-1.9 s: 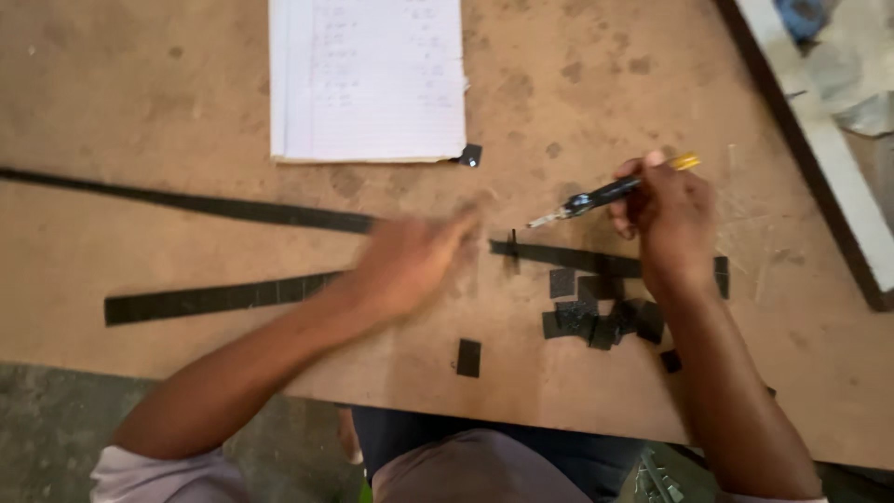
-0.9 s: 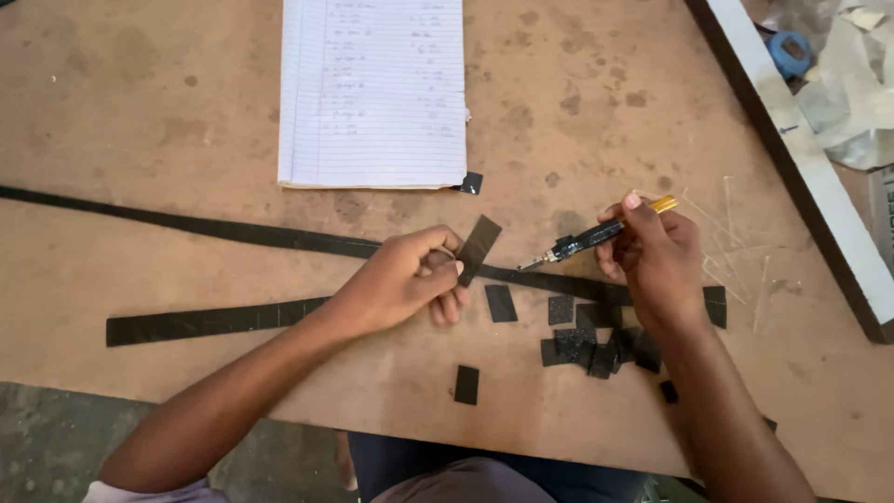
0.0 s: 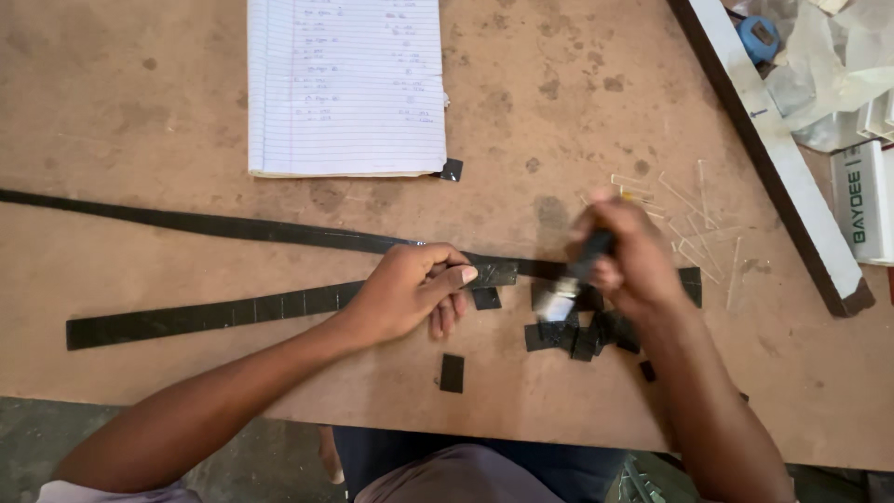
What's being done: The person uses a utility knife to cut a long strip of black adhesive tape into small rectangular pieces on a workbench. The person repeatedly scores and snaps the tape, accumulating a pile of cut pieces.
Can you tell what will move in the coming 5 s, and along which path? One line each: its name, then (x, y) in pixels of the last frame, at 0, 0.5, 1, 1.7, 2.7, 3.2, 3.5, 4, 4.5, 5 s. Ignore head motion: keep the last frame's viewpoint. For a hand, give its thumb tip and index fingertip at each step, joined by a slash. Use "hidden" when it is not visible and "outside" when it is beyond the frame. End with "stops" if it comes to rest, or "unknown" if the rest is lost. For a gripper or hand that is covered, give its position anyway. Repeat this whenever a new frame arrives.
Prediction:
black cutter with yellow handle end: (587, 260) (561, 245) (578, 232) (573, 239) (580, 239) (574, 235) (566, 238) (577, 241) stops
scored black strip: (230, 312) (230, 312) (228, 326) (240, 320) (315, 309) (411, 314) (410, 304) stops
short glossy black piece: (483, 272) (464, 248) (444, 221) stops
left hand: (468, 272)/(468, 288) (472, 275)/(468, 296) (405, 262)/(391, 229) (332, 322)/(316, 291) (402, 289)/(381, 272) (495, 318)/(488, 286) (495, 304)/(483, 273) (493, 303)/(480, 277) (490, 301)/(481, 277) (493, 307)/(484, 282)
right hand: (592, 195)/(581, 237) (574, 194)/(574, 234) (611, 181)/(589, 216) (604, 188)/(579, 225) (607, 180)/(584, 228) (596, 181)/(579, 228) (590, 187)/(571, 229) (590, 191)/(573, 236) (583, 197)/(568, 234) (588, 200)/(573, 233)

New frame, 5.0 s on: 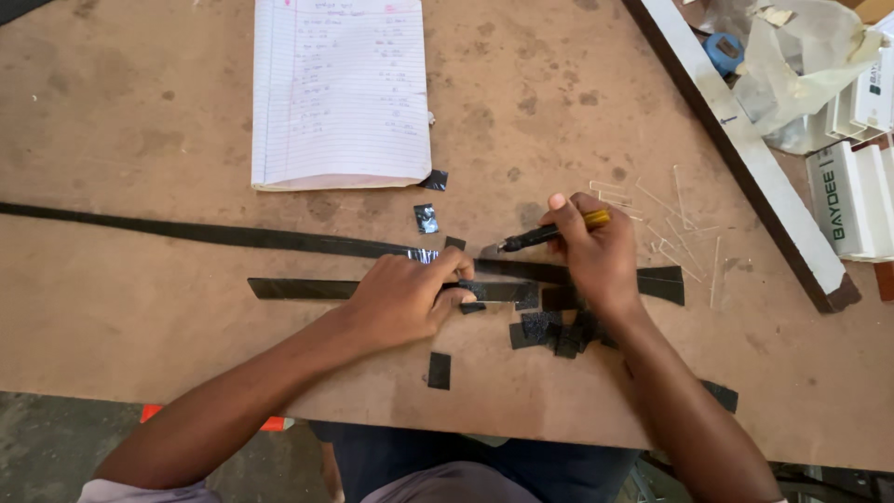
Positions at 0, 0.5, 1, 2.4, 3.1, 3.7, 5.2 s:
scored black strip: (393, 291) (368, 285) (382, 279) (389, 274) (387, 269) (398, 272) (389, 294)
left hand: (471, 295)/(462, 272) (457, 298)/(466, 234) (437, 280)/(444, 245) (456, 278)/(450, 263) (440, 276)/(452, 241) (458, 286)/(461, 240) (404, 302)/(411, 282)
right hand: (556, 192)/(546, 225) (563, 190)/(549, 225) (572, 181)/(555, 215) (563, 186)/(545, 213) (567, 184)/(548, 212) (548, 191)/(531, 223) (560, 189)/(538, 217)

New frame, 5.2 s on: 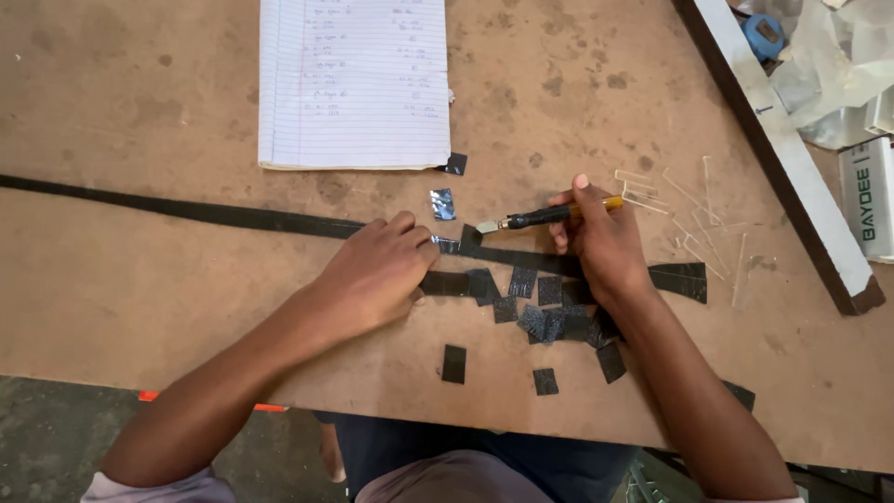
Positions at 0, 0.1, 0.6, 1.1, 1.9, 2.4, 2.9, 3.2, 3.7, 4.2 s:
scored black strip: (398, 281) (412, 272) (434, 255) (444, 253) (442, 246) (454, 245) (464, 257) (469, 261) (472, 259) (458, 259)
left hand: (413, 289)/(421, 268) (428, 280)/(424, 266) (452, 259)/(448, 244) (461, 260)/(457, 242) (462, 261)/(463, 234) (470, 258)/(467, 237) (479, 269)/(463, 262) stops

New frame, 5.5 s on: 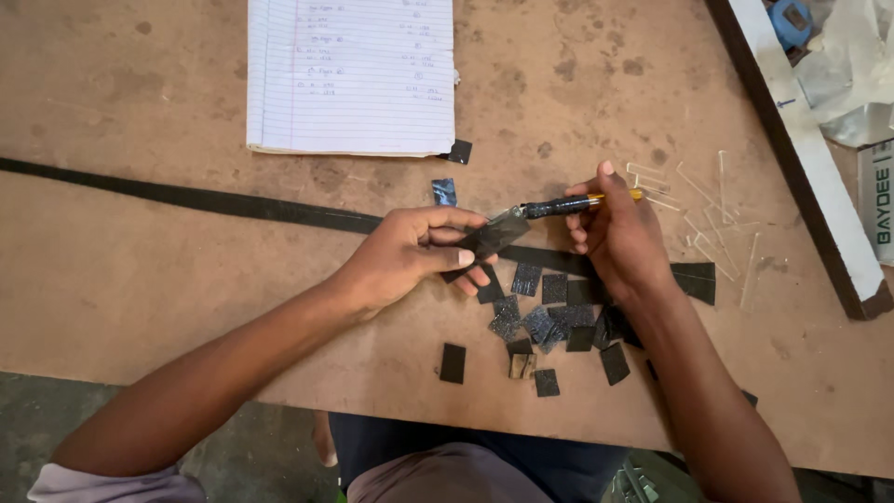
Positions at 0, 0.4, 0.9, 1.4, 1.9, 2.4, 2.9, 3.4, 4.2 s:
black cutter with yellow handle end: (570, 204) (569, 215) (572, 214) (578, 183) (488, 304) (445, 300) (426, 313) (423, 319) (412, 325)
scored black strip: (483, 243) (480, 247) (483, 250) (447, 268) (345, 308) (338, 305) (348, 305) stops
left hand: (469, 254)/(487, 224) (470, 251)/(478, 230) (464, 243)/(484, 229) (434, 256)/(448, 238) (352, 321)/(330, 307) (340, 336)/(316, 307) (346, 335)/(320, 310) stops
right hand: (609, 165)/(573, 195) (603, 167)/(573, 204) (617, 164)/(582, 203) (620, 160)/(577, 173) (489, 298)/(487, 277) (439, 289)/(444, 274) (426, 304)/(416, 283) (430, 319)/(411, 294) (420, 324)/(398, 294)

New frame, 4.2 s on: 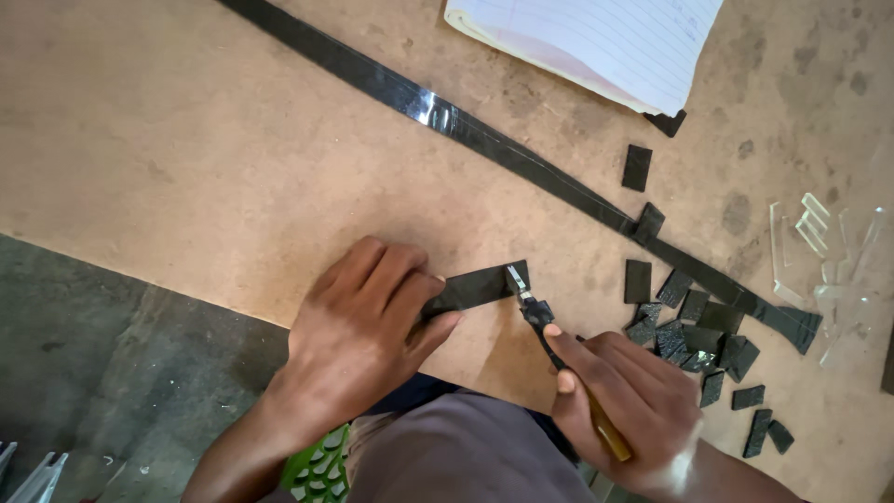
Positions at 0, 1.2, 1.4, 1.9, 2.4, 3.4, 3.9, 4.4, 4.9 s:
black cutter with yellow handle end: (566, 363) (758, 345) (778, 280) (789, 247) (784, 251) (771, 242) (748, 245) stops
scored black strip: (468, 291) (522, 286) (624, 262) (725, 259) (714, 249) (714, 250) (705, 260) (760, 224) outside
left hand: (450, 324)/(430, 292) (500, 296)/(510, 254) (608, 267)/(620, 237) (705, 255)/(728, 236) (710, 254)/(725, 231) (716, 260)/(733, 235) (689, 258)/(726, 220) (748, 209)/(754, 182) outside
right hand: (570, 362)/(561, 319) (844, 330)/(760, 332) (849, 262)/(767, 265) (866, 247)/(782, 240) (859, 246)/(774, 236) (848, 241)/(762, 229) (839, 240)/(743, 234) (842, 243)/(747, 242) (833, 241)/(743, 239)

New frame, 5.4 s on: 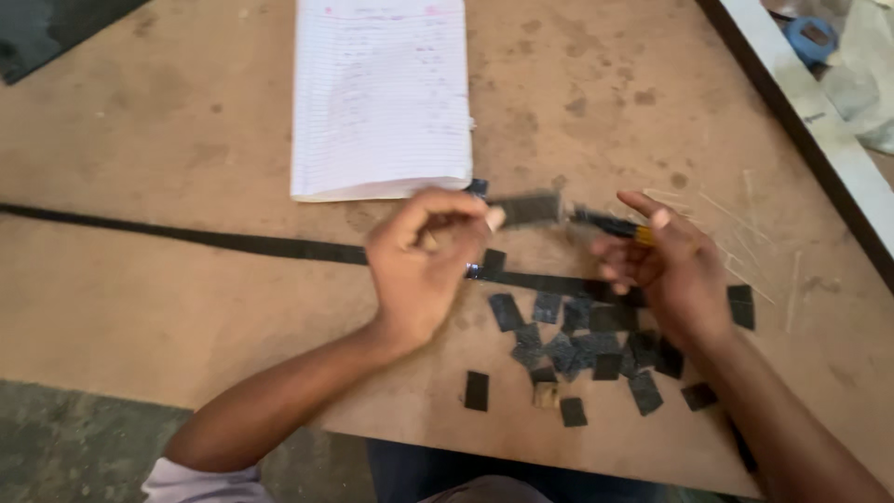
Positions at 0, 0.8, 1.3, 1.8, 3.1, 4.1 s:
black cutter with yellow handle end: (622, 229) (622, 281) (612, 260) (568, 312) (501, 291) (490, 290)
scored black strip: (522, 211) (588, 279) (545, 264) (416, 291) (424, 294) (428, 293)
left hand: (492, 214)/(480, 204) (549, 268)/(543, 256) (504, 266)/(496, 251) (408, 295)/(385, 269) (429, 325)/(402, 296) (433, 325)/(406, 298)
right hand: (664, 209)/(616, 212) (624, 281)/(601, 285) (626, 256)/(601, 249) (571, 309)/(562, 291) (480, 291)/(486, 274) (467, 287)/(475, 274)

